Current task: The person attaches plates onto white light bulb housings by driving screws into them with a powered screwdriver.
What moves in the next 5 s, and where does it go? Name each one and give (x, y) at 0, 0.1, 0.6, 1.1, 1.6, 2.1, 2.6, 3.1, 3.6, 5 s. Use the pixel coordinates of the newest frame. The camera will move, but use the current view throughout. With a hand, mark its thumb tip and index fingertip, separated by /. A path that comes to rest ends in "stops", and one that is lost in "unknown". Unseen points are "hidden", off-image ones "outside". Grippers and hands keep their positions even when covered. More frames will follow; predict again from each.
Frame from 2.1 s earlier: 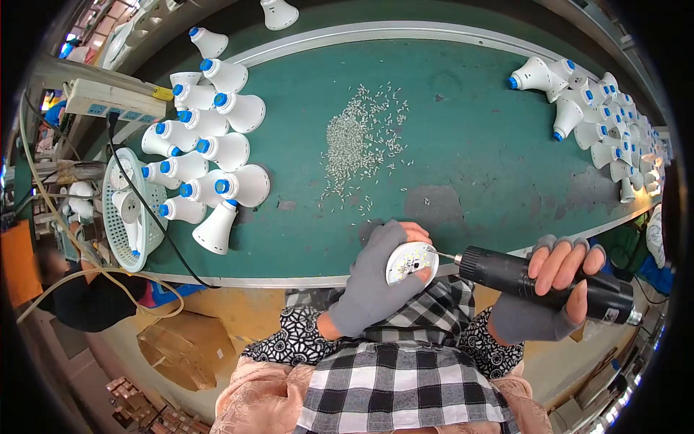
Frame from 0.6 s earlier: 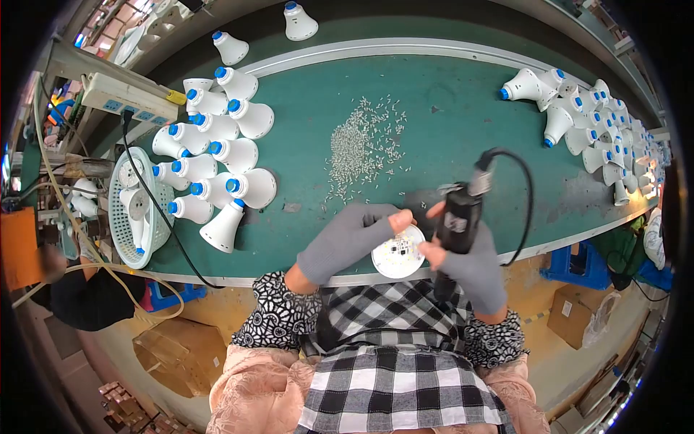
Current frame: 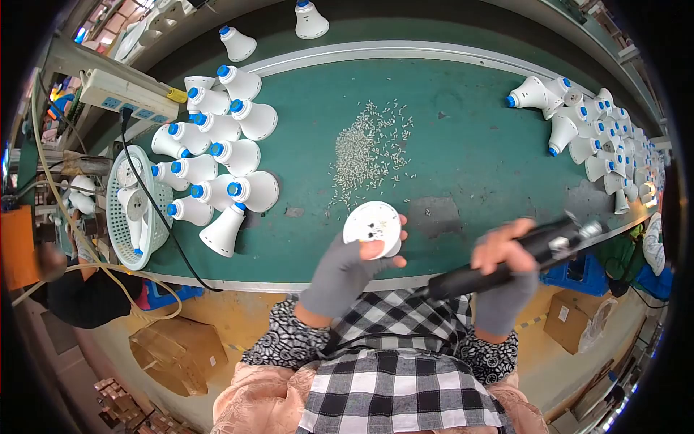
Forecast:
black powered screwdriver: (510, 261) (528, 255) (509, 216) (520, 223) (528, 242) (528, 244) (533, 241) (548, 278) (536, 303) (505, 212)
white bulb housing with blue tip: (372, 230) (371, 233) (392, 256) (397, 256) (406, 266) (407, 268) (407, 274) (409, 260) (412, 260) (378, 245)
left hand: (381, 242)/(393, 216) (379, 245)/(393, 220) (404, 268)/(401, 235) (404, 267)/(407, 231) (410, 274)/(424, 238) (408, 277)/(425, 240) (407, 282)/(428, 247) (417, 273)/(415, 240) (421, 273)/(419, 239) (387, 260)/(397, 238)
right hand: (507, 247)/(513, 231) (550, 240)/(556, 224) (531, 196)/(530, 187) (554, 203)/(548, 200) (567, 223)/(563, 213) (568, 228)/(566, 214) (572, 227)/(570, 210) (590, 276)/(592, 255) (563, 305)/(576, 289) (524, 190)/(529, 177)

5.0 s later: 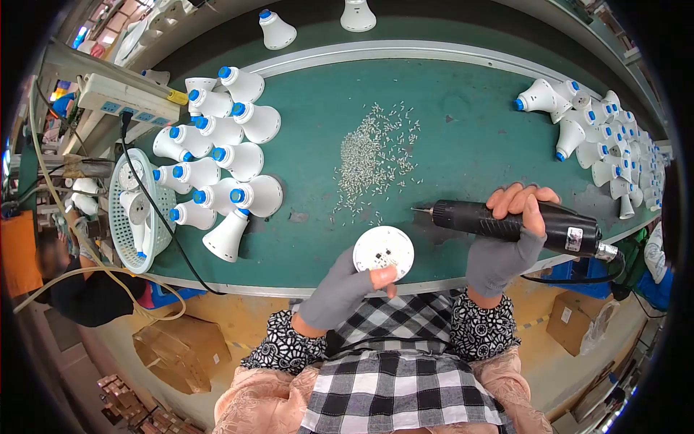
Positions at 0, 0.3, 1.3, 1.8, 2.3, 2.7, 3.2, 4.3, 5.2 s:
black powered screwdriver: (513, 225) (517, 225) (535, 246) (534, 245) (539, 250) (550, 260) (546, 302) (547, 318) (583, 263)
white bulb housing with blue tip: (383, 254) (390, 261) (419, 287) (418, 285) (419, 287) (414, 279) (418, 276) (425, 275) (441, 183)
left hand: (392, 271)/(403, 245) (408, 292)/(404, 235) (432, 320)/(439, 258) (429, 313)/(437, 255) (426, 308)/(438, 256) (418, 299)/(428, 255) (436, 280)/(432, 256) (438, 280)/(435, 255) (482, 189)/(464, 161)
right hand: (532, 203)/(538, 189) (542, 201)/(541, 194) (579, 224)/(571, 218) (576, 224)/(569, 211) (583, 237)/(581, 219) (591, 257)/(595, 234) (582, 306)/(592, 284) (543, 322)/(572, 302) (609, 255)/(608, 239)

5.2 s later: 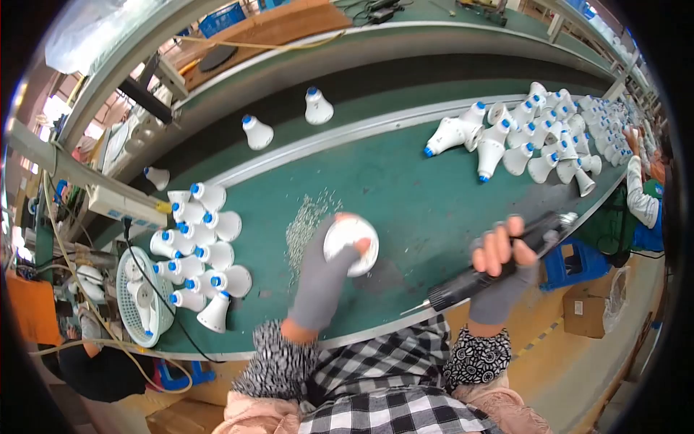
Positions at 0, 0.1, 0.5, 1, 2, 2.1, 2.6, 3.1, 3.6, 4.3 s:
black powered screwdriver: (493, 266) (479, 263) (467, 269) (467, 265) (471, 267) (471, 267) (469, 270) (463, 272) stops
white bulb housing with blue tip: (351, 245) (381, 191) (464, 162) stops
white bulb housing with blue tip: (257, 132) (257, 132) (257, 132) (256, 133) (255, 135) (252, 128) (368, 249) (405, 285) (402, 282) (395, 276)
white bulb housing with blue tip: (318, 106) (318, 106) (318, 106) (309, 123) (237, 191) stops
left hand: (364, 242)/(357, 224) (394, 186)/(382, 173) (476, 179)/(461, 145) (306, 119)/(307, 114) (250, 146)/(248, 131) (249, 137)/(244, 123) (372, 287)/(379, 259) (391, 291)/(417, 276) (384, 279)/(416, 273) (394, 284)/(410, 273)
right hand: (521, 246)/(517, 232) (496, 240)/(490, 229) (475, 254)/(471, 246) (473, 256)/(471, 246) (470, 260)/(465, 250) (470, 258)/(465, 250) (469, 259)/(465, 250) (465, 255)/(464, 246) (468, 256)/(465, 254) (463, 259)/(460, 252)

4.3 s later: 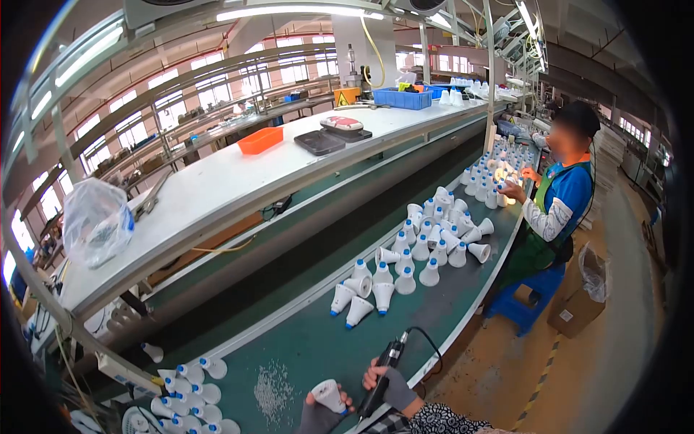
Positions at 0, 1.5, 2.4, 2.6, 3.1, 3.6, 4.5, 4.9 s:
black powered screwdriver: (381, 378) (348, 400) (343, 398) (345, 393) (356, 383) (353, 385) (331, 366) (333, 366)
white bulb housing with blue tip: (329, 396) (314, 408) (313, 407) (317, 413) (300, 414) stops
left hand: (326, 400)/(341, 392) (336, 418)/(316, 395) (333, 418)/(316, 398) (341, 423)/(316, 403) (324, 420)/(298, 402) (323, 417)/(297, 401) (321, 420)/(308, 404) (326, 422)/(305, 403)
right hand: (376, 369)/(373, 367) (335, 407)/(331, 393) (331, 401)/(330, 391) (334, 396)/(333, 388) (343, 381)/(343, 375) (340, 382)/(340, 377) (326, 357)/(339, 346) (323, 360)/(341, 347)

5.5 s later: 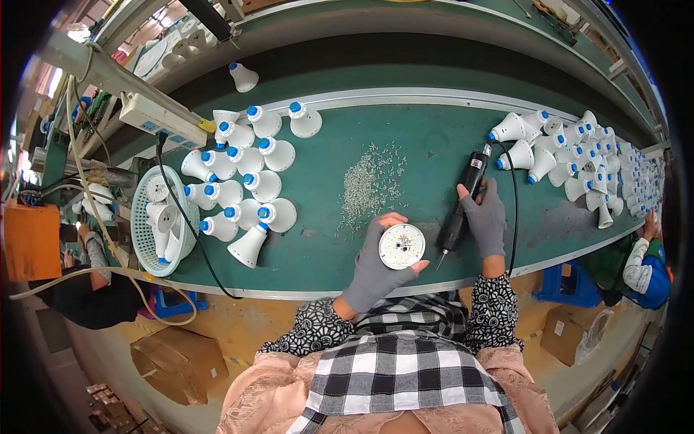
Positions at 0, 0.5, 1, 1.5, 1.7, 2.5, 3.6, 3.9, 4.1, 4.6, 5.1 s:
black powered screwdriver: (463, 202) (460, 201) (486, 206) (483, 225) (500, 228) (484, 216) (499, 283) (509, 276) (507, 274) (493, 271) (500, 276)
white bulb housing with blue tip: (401, 246) (407, 249) (404, 254) (402, 259) (398, 259) (391, 332) (395, 311) (399, 317) (401, 322) (405, 344) (401, 337)
left hand: (425, 264)/(404, 227) (430, 269)/(409, 228) (425, 276)/(408, 233) (425, 283)/(405, 236) (421, 282)/(403, 237) (382, 358)/(405, 315) (419, 337)/(400, 285) (420, 341)/(411, 290) (421, 349)/(413, 296) (419, 374)/(419, 324) (421, 364)/(412, 318)
right hand: (460, 189)/(480, 185) (453, 192)/(477, 181) (482, 192)/(478, 191) (479, 214)/(471, 200) (507, 218)/(496, 202) (471, 203)/(471, 191) (540, 251)/(530, 241) (546, 251)/(536, 240) (538, 248)/(529, 233) (509, 242)/(499, 238) (524, 243)/(514, 236)

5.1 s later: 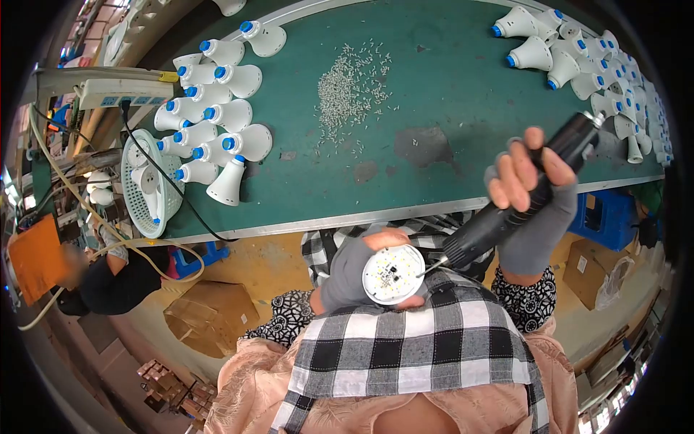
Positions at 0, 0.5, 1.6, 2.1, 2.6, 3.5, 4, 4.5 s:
black powered screwdriver: (520, 197) (539, 196) (588, 172) (550, 137) (506, 93) (476, 95) (483, 95) (483, 95)
white bulb housing with blue tip: (394, 275) (392, 271) (389, 246) (376, 217) (313, 192) (281, 190) (149, 251) (108, 181)
left hand: (420, 309)/(406, 250) (419, 302)/(402, 244) (421, 274)/(392, 215) (411, 241)/(374, 185) (358, 200)/(294, 164) (329, 196)/(257, 165) (159, 243)/(136, 233) (108, 167)/(106, 169)
right hand: (553, 152)/(537, 139) (576, 161)/(560, 132) (632, 148)/(613, 100) (534, 113)/(545, 89) (484, 91)/(488, 82) (459, 93)/(471, 88) (465, 93)/(478, 77) (465, 94)/(480, 77)

